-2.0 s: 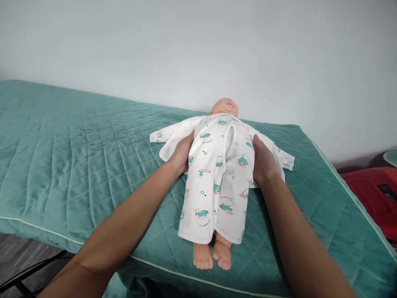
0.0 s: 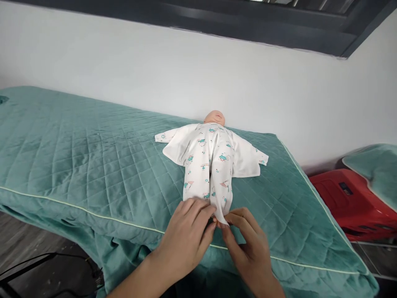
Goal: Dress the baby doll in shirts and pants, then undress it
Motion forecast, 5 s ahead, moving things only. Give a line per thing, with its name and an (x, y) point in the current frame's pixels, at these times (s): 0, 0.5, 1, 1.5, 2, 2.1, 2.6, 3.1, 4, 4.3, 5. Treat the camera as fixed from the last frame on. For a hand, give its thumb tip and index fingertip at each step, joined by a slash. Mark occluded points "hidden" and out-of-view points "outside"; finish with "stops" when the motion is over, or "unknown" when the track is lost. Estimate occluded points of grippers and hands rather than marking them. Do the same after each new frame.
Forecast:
white patterned baby pants: (209, 170) (209, 169) (209, 168) (208, 174) (207, 170) (207, 170) (205, 173) (207, 176) (213, 173) (213, 174) (213, 177)
left hand: (212, 222)/(218, 211) (214, 223)/(216, 224) (205, 219)/(211, 220) (189, 226)/(196, 217) (183, 214)/(189, 211) (181, 216)/(187, 214) (169, 213)/(177, 206) (192, 173)/(198, 164) (200, 169)/(203, 164) (194, 177)/(199, 176) (173, 155)/(166, 149)
right hand: (223, 223)/(220, 222) (221, 228)/(217, 226) (222, 223)/(219, 218) (223, 232)/(223, 220) (205, 215)/(196, 207) (203, 213)/(196, 211) (215, 219)/(205, 216) (224, 175)/(219, 171) (226, 174)/(227, 180) (231, 176)/(232, 185) (253, 167)/(260, 168)

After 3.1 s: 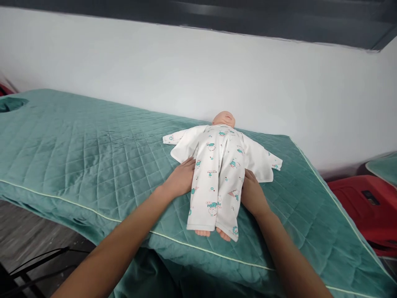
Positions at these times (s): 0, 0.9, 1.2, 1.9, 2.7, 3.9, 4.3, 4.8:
white patterned baby shirt: (194, 142) (194, 142) (194, 142) (195, 148) (210, 142) (225, 148) (226, 148) (224, 152)
left hand: (201, 177)/(207, 167) (209, 173)/(212, 168) (203, 181)/(208, 180) (181, 157)/(174, 151) (175, 149)/(174, 152) (223, 116)/(223, 114) (232, 116)/(233, 115) (223, 124)/(227, 124)
right hand: (235, 180)/(229, 176) (237, 179)/(238, 186) (242, 182)/(244, 191) (267, 172)/(273, 173) (238, 169)/(238, 168) (241, 126)/(240, 132) (235, 127)/(234, 130) (232, 129)/(232, 131)

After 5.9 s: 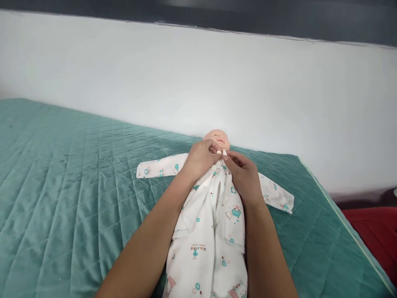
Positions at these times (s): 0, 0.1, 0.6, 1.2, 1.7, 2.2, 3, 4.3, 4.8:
left hand: (221, 155)/(220, 153) (219, 157)/(220, 153) (217, 155)/(226, 152) (216, 158)/(224, 153) (212, 155)/(222, 153) (212, 176)/(214, 174) (221, 172)/(218, 174) (215, 179)/(214, 172) (216, 181)/(214, 172)
right hand: (224, 156)/(221, 152) (222, 157)/(219, 153) (216, 161)/(220, 157) (214, 165)/(220, 156) (215, 163)/(221, 157) (218, 174)/(225, 181) (224, 176)/(227, 179) (210, 183)/(218, 176) (210, 186)/(216, 178)

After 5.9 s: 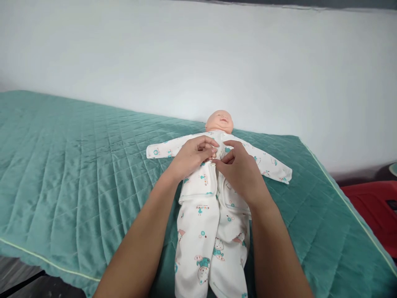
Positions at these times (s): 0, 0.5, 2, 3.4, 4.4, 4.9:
left hand: (217, 150)/(218, 147) (222, 169)/(218, 169) (225, 168)/(217, 170) (215, 172)/(220, 171) (222, 169)/(220, 177) (211, 144)/(214, 144)
right hand: (216, 160)/(223, 144) (230, 169)/(240, 178) (222, 156)/(226, 169) (232, 149)/(235, 161) (234, 145)/(236, 156) (228, 149)/(231, 141)

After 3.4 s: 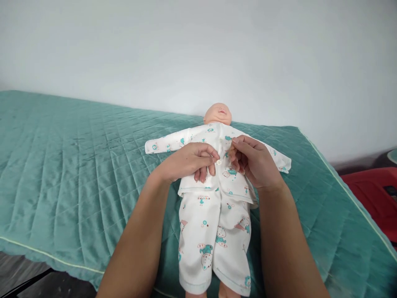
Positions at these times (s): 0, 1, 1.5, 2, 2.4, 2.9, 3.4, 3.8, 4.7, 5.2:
left hand: (214, 163)/(219, 161) (221, 159)/(220, 167) (210, 135)/(213, 135) (216, 141)/(222, 138) (216, 141)/(223, 138) (212, 141)/(225, 138) (211, 140)/(224, 139) (212, 142)/(224, 141) (213, 132)/(222, 124) (214, 131)/(222, 123)
right hand: (231, 138)/(235, 151) (234, 135)/(236, 146) (228, 140)/(229, 131) (224, 142)/(226, 131) (223, 144)/(224, 131) (222, 146)/(224, 131) (216, 150)/(223, 130) (218, 146)/(221, 128) (221, 136)/(221, 128) (221, 133)/(219, 126)

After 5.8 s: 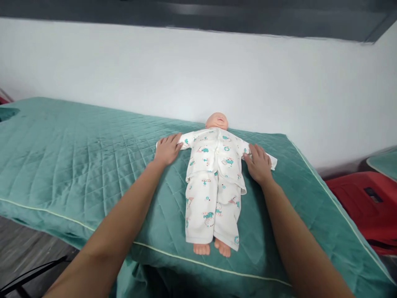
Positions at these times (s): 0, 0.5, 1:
left hand: (182, 143)/(181, 134) (165, 149)/(161, 139) (161, 143)/(162, 140)
right hand: (246, 153)/(249, 145) (264, 165)/(271, 158) (263, 165)/(271, 158)

